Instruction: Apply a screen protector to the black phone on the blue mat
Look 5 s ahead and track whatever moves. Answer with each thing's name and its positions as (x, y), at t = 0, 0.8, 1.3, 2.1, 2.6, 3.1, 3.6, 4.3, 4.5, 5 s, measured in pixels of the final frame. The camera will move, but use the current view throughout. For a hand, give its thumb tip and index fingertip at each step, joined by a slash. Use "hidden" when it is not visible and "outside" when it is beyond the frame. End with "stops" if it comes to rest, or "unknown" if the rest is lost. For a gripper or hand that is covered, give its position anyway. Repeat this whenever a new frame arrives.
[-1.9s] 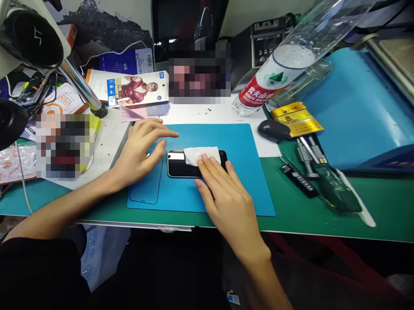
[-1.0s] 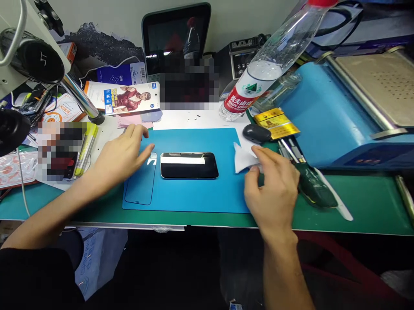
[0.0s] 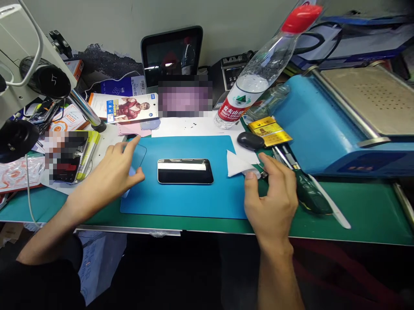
clear glass screen protector: (135, 164) (182, 173) (183, 165) (185, 170) stops
left hand: (139, 169)/(140, 137) (183, 195)/(173, 146) (172, 188)/(166, 140) (169, 187)/(164, 159) stops
right hand: (248, 175)/(262, 151) (198, 197)/(206, 154) (210, 178)/(213, 140) (204, 183)/(205, 150) (203, 182)/(202, 150) (202, 182)/(201, 152) stops

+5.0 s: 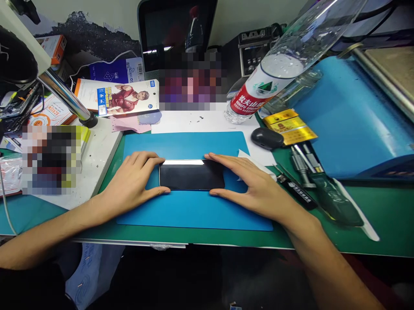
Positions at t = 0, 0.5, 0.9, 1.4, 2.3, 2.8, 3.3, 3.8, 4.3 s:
right hand: (210, 189)/(206, 154) (210, 189)/(207, 154) (211, 188)/(207, 154) (211, 189)/(209, 152) (214, 189)/(215, 148) stops

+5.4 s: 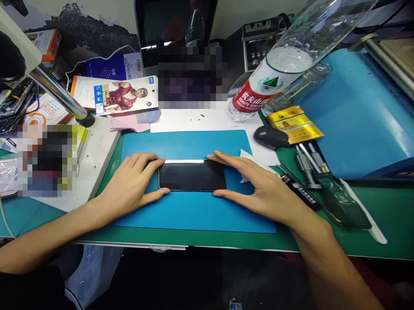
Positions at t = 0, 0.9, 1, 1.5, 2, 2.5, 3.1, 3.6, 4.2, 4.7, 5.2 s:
right hand: (214, 189)/(213, 150) (214, 189)/(212, 151) (214, 190)/(212, 151) (214, 189)/(212, 151) (213, 190)/(211, 151) (214, 190)/(212, 151) (214, 189)/(211, 153) (218, 188)/(218, 149) (169, 192)/(172, 162) (164, 196)/(170, 162) (166, 196)/(172, 161)

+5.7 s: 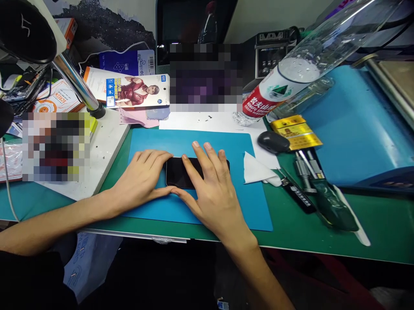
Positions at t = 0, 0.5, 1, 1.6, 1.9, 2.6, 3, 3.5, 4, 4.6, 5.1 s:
right hand: (173, 186)/(181, 156) (173, 189)/(176, 161) (178, 205)/(177, 179) (181, 193)/(189, 160) (179, 189)/(188, 157) (187, 208)/(191, 182) (197, 193)/(207, 160) (187, 189)/(197, 157) (191, 209)/(199, 175) (196, 182)/(203, 151) (197, 207)/(207, 172)

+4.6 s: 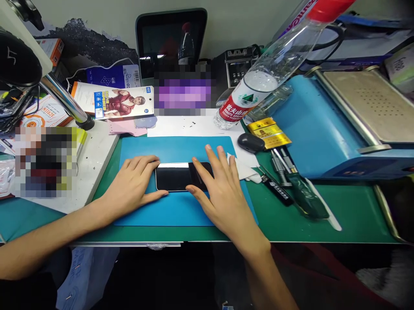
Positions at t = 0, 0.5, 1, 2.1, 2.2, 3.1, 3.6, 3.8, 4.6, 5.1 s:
right hand: (186, 187)/(190, 157) (188, 210)/(194, 176) (204, 207)/(207, 173) (199, 194)/(207, 163) (195, 191)/(201, 161) (220, 188)/(214, 168) (213, 188)/(210, 167) (213, 189)/(212, 168) (198, 187)/(203, 163) (200, 187)/(206, 163)

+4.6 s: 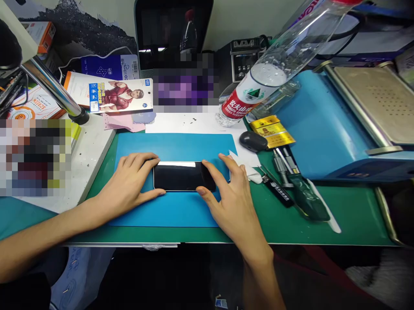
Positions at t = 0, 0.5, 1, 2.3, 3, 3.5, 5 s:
white cleaning wipe: (243, 167) (243, 167) (243, 167) (243, 167) (237, 168) (212, 180) (189, 166)
right hand: (197, 187)/(202, 162) (199, 187)/(205, 162) (226, 190)/(214, 175) (231, 192)/(214, 182) (234, 175)/(237, 161) (205, 201)/(203, 181) (171, 196)/(177, 166)

